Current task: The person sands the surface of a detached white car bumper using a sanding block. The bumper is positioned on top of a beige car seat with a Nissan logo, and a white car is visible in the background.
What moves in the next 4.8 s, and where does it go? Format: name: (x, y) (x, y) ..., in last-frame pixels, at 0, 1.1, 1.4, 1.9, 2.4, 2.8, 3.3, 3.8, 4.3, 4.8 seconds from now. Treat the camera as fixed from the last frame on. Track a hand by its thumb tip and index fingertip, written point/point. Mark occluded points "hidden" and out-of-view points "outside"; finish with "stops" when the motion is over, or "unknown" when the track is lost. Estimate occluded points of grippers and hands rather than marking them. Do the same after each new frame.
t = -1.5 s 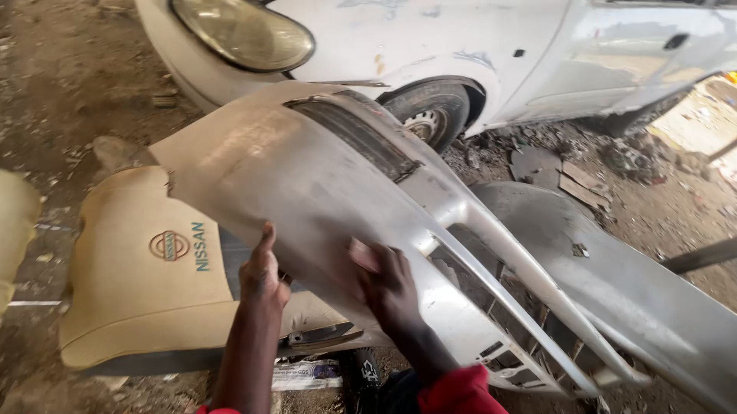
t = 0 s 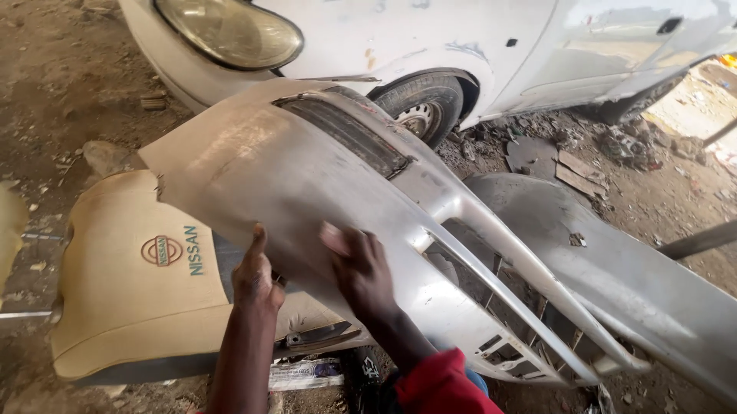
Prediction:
reddish-brown sanding block: (335, 239) (372, 282) (297, 225) (375, 284) (329, 258) (324, 257) (364, 276) (323, 205) (389, 263) (367, 237)
left hand: (260, 219)/(268, 239) (263, 222)/(271, 248) (263, 217)/(269, 236) (261, 226)/(262, 255) (258, 228)/(264, 247) (262, 216)/(271, 237) (263, 217)/(263, 247) (262, 217)/(267, 240) (265, 222)/(257, 263) (262, 221)/(268, 246)
right hand: (331, 253)/(340, 260) (367, 299)/(378, 275) (293, 240)/(305, 251) (370, 297)/(379, 302) (329, 276)/(338, 285) (318, 271)/(326, 277) (360, 289)/(371, 283) (321, 219)/(325, 226) (380, 277)/(390, 256) (362, 251)/(369, 255)

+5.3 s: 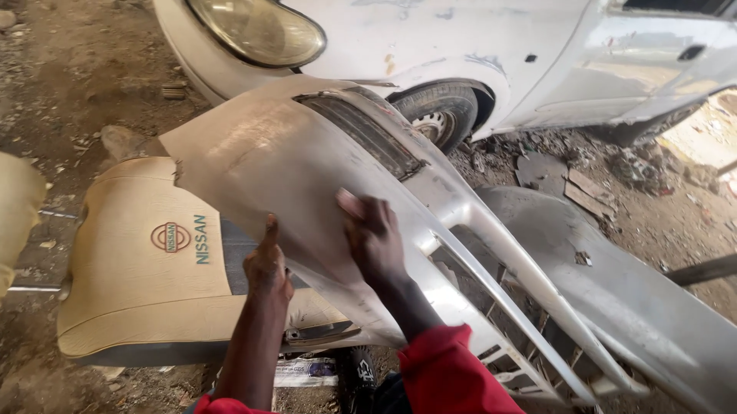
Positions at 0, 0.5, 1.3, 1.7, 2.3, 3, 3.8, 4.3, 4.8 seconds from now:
reddish-brown sanding block: (350, 205) (407, 275) (404, 278) (343, 203) (378, 243) (392, 263) (398, 274) (355, 208) (378, 241)
left hand: (275, 207)/(278, 233) (276, 214)/(282, 242) (278, 218)/(281, 243) (281, 205)/(284, 228) (276, 206)/(282, 231) (276, 212)/(280, 236) (280, 215)/(276, 253) (278, 208)/(281, 234) (275, 210)/(278, 238)
right hand: (346, 221)/(351, 225) (397, 284)/(411, 268) (399, 290)/(405, 292) (340, 214)/(349, 227) (370, 256)/(376, 258) (383, 277)/(390, 281) (389, 286)/(401, 268) (350, 220)/(357, 229) (373, 252)/(383, 251)

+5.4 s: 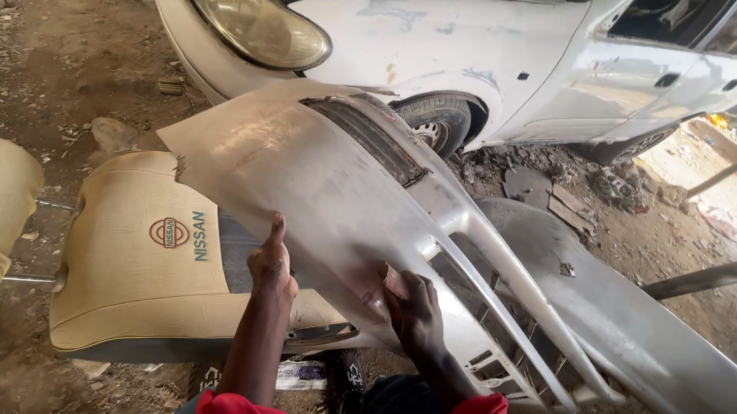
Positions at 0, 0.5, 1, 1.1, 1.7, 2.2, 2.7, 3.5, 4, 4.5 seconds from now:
reddish-brown sanding block: (395, 281) (339, 198) (390, 275) (369, 243) (375, 245) (318, 159) (372, 239) (382, 268) (318, 178) (375, 269)
left hand: (280, 213)/(280, 241) (285, 204)/(290, 225) (278, 211)/(278, 240) (278, 210)/(280, 230) (279, 214)/(276, 241) (281, 220)/(284, 244) (279, 205)/(284, 228) (283, 211)/(289, 231) (279, 212)/(279, 239) (278, 213)/(278, 241)
right hand: (387, 292)/(402, 274) (335, 207)/(337, 209) (383, 284)/(389, 289) (360, 256)/(366, 257) (370, 260)/(375, 259) (314, 175)/(313, 167) (368, 253)/(372, 253) (376, 282)/(388, 262) (315, 191)/(315, 188) (367, 282)/(374, 280)

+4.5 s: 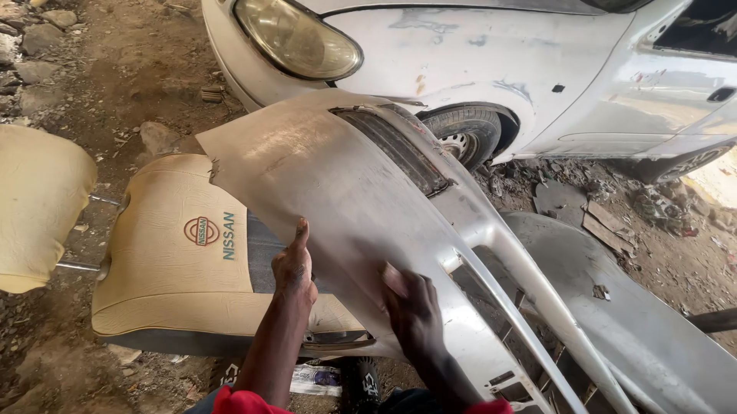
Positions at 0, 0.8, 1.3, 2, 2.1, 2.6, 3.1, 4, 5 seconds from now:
reddish-brown sanding block: (395, 279) (386, 296) (322, 221) (332, 216) (327, 210) (382, 282) (397, 280) (487, 284) (492, 286)
left hand: (304, 218)/(302, 246) (305, 220)/(308, 245) (302, 219)/(306, 229) (302, 219)/(306, 238) (303, 219)/(307, 235) (311, 228)/(312, 246) (326, 242)/(330, 247) (328, 239)/(331, 251) (317, 237)/(320, 242)
right hand: (387, 292)/(394, 290) (383, 307)/(392, 289) (325, 240)/(320, 225) (323, 234)/(330, 240) (327, 223)/(332, 231) (377, 299)/(392, 274) (385, 288)/(395, 270) (482, 293)/(474, 279) (482, 288)/(476, 274)

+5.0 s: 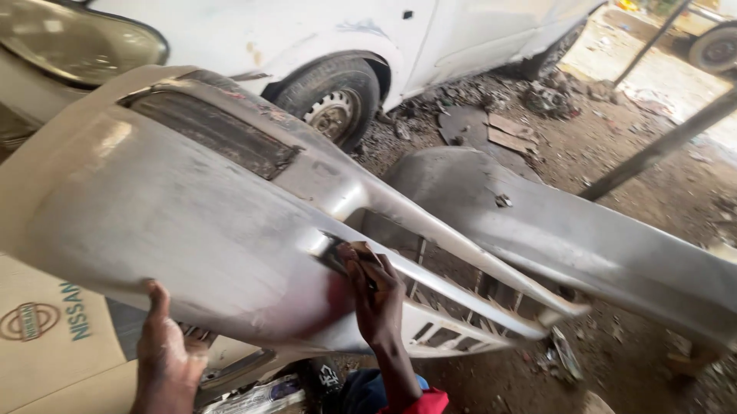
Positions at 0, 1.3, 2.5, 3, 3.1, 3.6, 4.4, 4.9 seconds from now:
silver-white front bumper with grille openings: (267, 225) (229, 230) (225, 214) (221, 216) (219, 213) (220, 213) (225, 219) (232, 207)
reddish-brown sanding block: (362, 258) (382, 282) (222, 257) (181, 240) (174, 231) (192, 227) (223, 255) (164, 220)
left hand: (152, 281)/(173, 280) (110, 265)/(132, 272) (110, 266)/(137, 271) (116, 259)/(149, 284) (115, 257)/(148, 282) (106, 269)/(134, 270) (115, 256)/(143, 279) (113, 252)/(147, 276)
right hand: (352, 264)/(343, 251) (381, 285)/(368, 308) (224, 273)/(207, 250) (166, 259)/(192, 259) (162, 246)/(188, 254) (206, 245)/(167, 225) (224, 277)/(239, 277) (170, 234)/(162, 225)

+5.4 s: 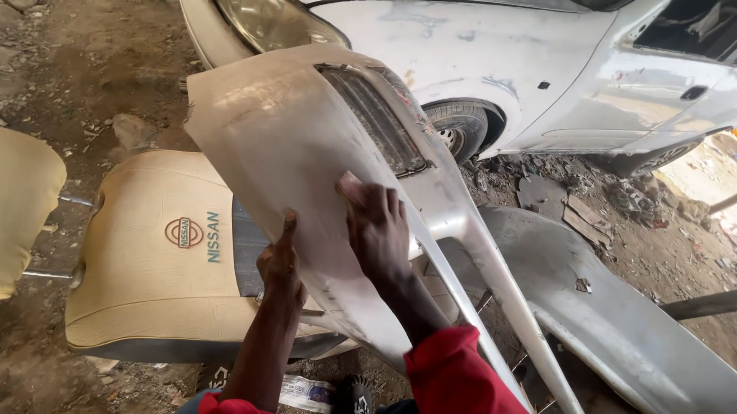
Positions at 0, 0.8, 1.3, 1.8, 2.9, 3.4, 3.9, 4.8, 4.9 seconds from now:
reddish-brown sanding block: (351, 189) (346, 196) (352, 209) (369, 261) (359, 212) (350, 185) (379, 272) (351, 205) (343, 176)
right hand: (347, 203)/(357, 216) (344, 207)/(349, 214) (343, 221)/(352, 231) (360, 275)/(371, 288) (357, 229)/(364, 238) (344, 197)/(350, 205) (369, 287)/(375, 274) (342, 217)/(352, 226) (335, 189)/(343, 198)

